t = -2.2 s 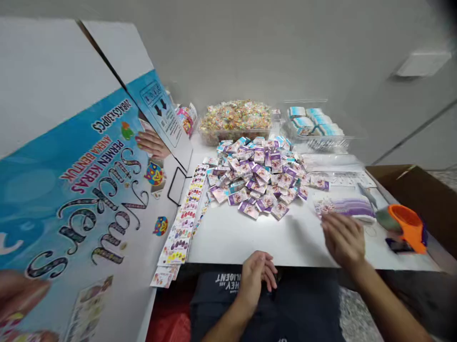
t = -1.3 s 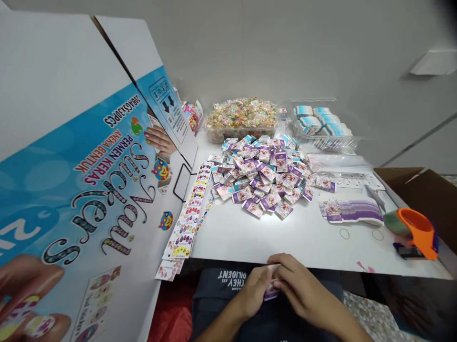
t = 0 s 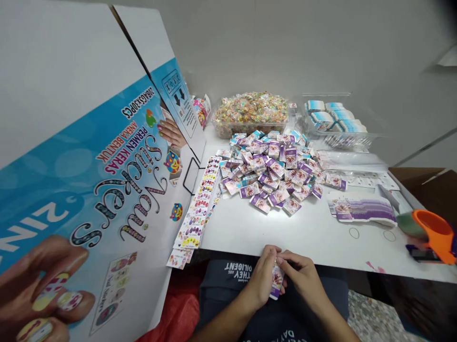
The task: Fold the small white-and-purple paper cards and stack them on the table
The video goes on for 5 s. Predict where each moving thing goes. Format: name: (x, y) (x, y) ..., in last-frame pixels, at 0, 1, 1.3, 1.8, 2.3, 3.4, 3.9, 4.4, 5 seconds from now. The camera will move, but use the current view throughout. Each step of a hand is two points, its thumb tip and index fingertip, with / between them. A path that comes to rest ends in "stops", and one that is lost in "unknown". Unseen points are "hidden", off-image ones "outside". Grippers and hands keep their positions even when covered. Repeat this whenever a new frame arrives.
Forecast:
white-and-purple paper card: hidden hidden (343, 209) (310, 222) (275, 274) (272, 278) (274, 279) (268, 280) (277, 255)
left hand: (275, 247)/(282, 254) (258, 238)/(267, 242) (261, 237)/(268, 241) (278, 245)/(287, 251) (278, 275)/(283, 275) unknown
right hand: (277, 260)/(270, 259) (316, 210)/(318, 207) (341, 219)/(338, 210) (320, 244)/(313, 236) (283, 273)/(277, 265) (273, 264)/(268, 257) (273, 261)/(270, 257) (270, 263)/(264, 257) (282, 247)/(279, 233)

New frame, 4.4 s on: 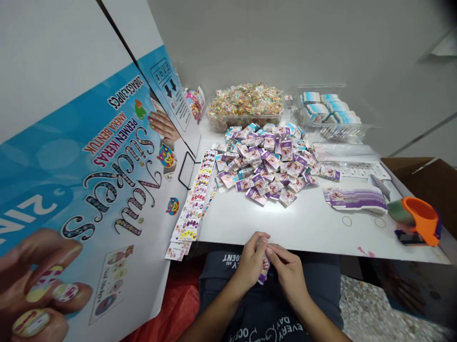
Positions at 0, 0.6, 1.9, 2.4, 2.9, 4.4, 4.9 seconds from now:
white-and-purple paper card: (264, 267) (273, 243) hidden hidden hidden hidden hidden
white-and-purple paper card: hidden hidden hidden (334, 195) (325, 214) (265, 262) (269, 266)
left hand: (267, 236)/(272, 240) (272, 240)/(269, 229) (256, 229)/(259, 229) (260, 232)/(263, 234) (267, 234)/(273, 242) (267, 245)/(271, 249) (268, 251)/(270, 252)
right hand: (266, 251)/(260, 246) (277, 236)/(275, 223) (327, 207)/(330, 195) (337, 201)/(333, 200) (330, 226)/(327, 223) (280, 264)/(270, 248) (273, 260)/(268, 259)

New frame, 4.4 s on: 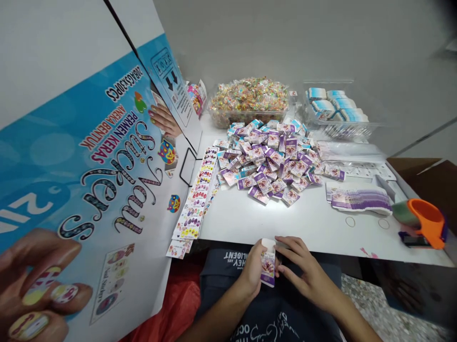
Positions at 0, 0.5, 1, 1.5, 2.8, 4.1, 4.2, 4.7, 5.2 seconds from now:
white-and-purple paper card: hidden hidden hidden hidden (336, 199) (277, 264) (280, 260) (274, 262) (273, 262)
left hand: (269, 245)/(273, 249) (271, 251)/(273, 252) (260, 240)/(272, 247) (264, 240)/(276, 246) (253, 216)/(260, 216) (278, 249)/(284, 275) (285, 246)/(290, 268) (276, 246)/(283, 252) (272, 230)/(283, 238)
right hand: (283, 265)/(273, 249) (276, 261)/(271, 259) (272, 256)/(268, 253) (274, 258)/(272, 260) (338, 206)/(334, 199) (285, 259)/(280, 266) (286, 257)/(279, 261) (282, 257)/(276, 256) (282, 254)/(276, 249)

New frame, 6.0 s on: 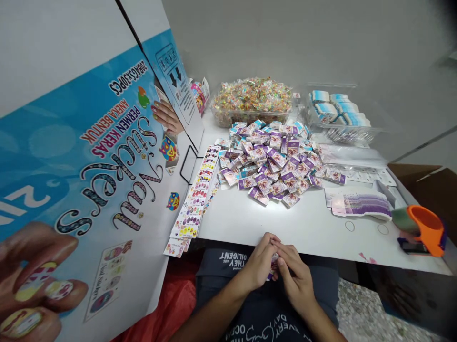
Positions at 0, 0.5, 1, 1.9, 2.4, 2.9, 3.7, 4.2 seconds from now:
white-and-purple paper card: (273, 265) (256, 227) (241, 194) stops
white-and-purple paper card: hidden hidden hidden (270, 246) (273, 276) (277, 268) (277, 272) (278, 255)
left hand: (276, 245)/(280, 244) (257, 225)/(268, 229) (249, 224)/(239, 214) (272, 233)/(284, 247) (278, 248)/(282, 272) (273, 243)/(281, 248) (275, 248)/(278, 252) (282, 249)/(285, 239)
right hand: (278, 260)/(271, 249) (318, 200)/(311, 194) (334, 213)/(334, 203) (275, 277)/(266, 273) (276, 275)/(276, 277) (275, 251)/(273, 247) (279, 259)/(272, 251) (287, 245)/(285, 244)

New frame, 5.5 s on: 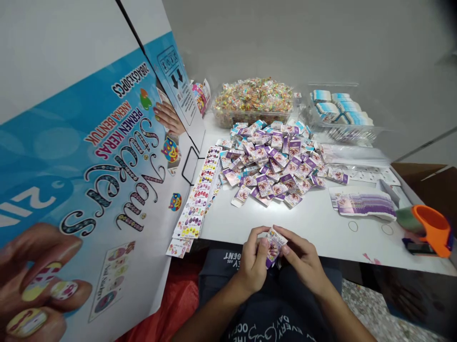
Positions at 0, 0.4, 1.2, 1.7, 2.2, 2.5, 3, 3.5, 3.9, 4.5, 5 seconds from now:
white-and-purple paper card: hidden hidden hidden (320, 221) (264, 263) (263, 277) (270, 263) (272, 258) (271, 256) (279, 249) (280, 247)
left hand: (266, 239)/(271, 231) (264, 235)/(267, 225) (263, 229)/(260, 224) (263, 225)/(276, 235) (265, 243)/(277, 255) (266, 244)/(271, 274) (275, 236)/(285, 248) (275, 242)/(280, 245) (270, 245)/(268, 250) (285, 245)/(289, 243) (283, 247)/(287, 239)
right hand: (279, 247)/(272, 228) (275, 244)/(267, 225) (341, 211)/(340, 202) (326, 234)/(322, 230) (274, 281)/(278, 256) (271, 272)/(270, 262) (272, 254)/(265, 252) (277, 261)/(273, 245) (272, 257)/(269, 258) (292, 244)/(299, 232) (291, 238)/(289, 234)

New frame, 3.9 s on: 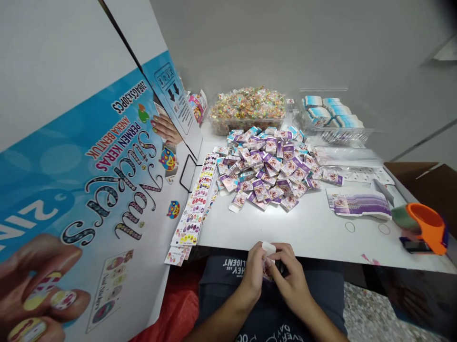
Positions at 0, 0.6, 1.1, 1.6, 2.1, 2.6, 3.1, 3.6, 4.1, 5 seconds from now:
white-and-purple paper card: (268, 260) (276, 253) (277, 251) (274, 251) (267, 247) hidden hidden hidden hidden hidden
white-and-purple paper card: hidden hidden hidden hidden hidden hidden (337, 202) (263, 243) (252, 263) (263, 265)
left hand: (267, 249)/(265, 254) (281, 248)/(286, 246) (280, 250)/(284, 242) (277, 246)/(282, 245) (264, 237)/(262, 233) (259, 234)/(261, 237) (264, 235)/(265, 242) (262, 229)/(275, 240) (257, 250)/(263, 259) (261, 248)/(270, 256)
right hand: (270, 261)/(266, 263) (289, 247)/(296, 235) (288, 241)/(286, 237) (283, 253)/(283, 247) (270, 229)/(264, 222) (324, 195)/(328, 187) (342, 208)/(338, 206) (272, 274)/(265, 269) (261, 262)/(257, 256) (266, 262)/(260, 254)

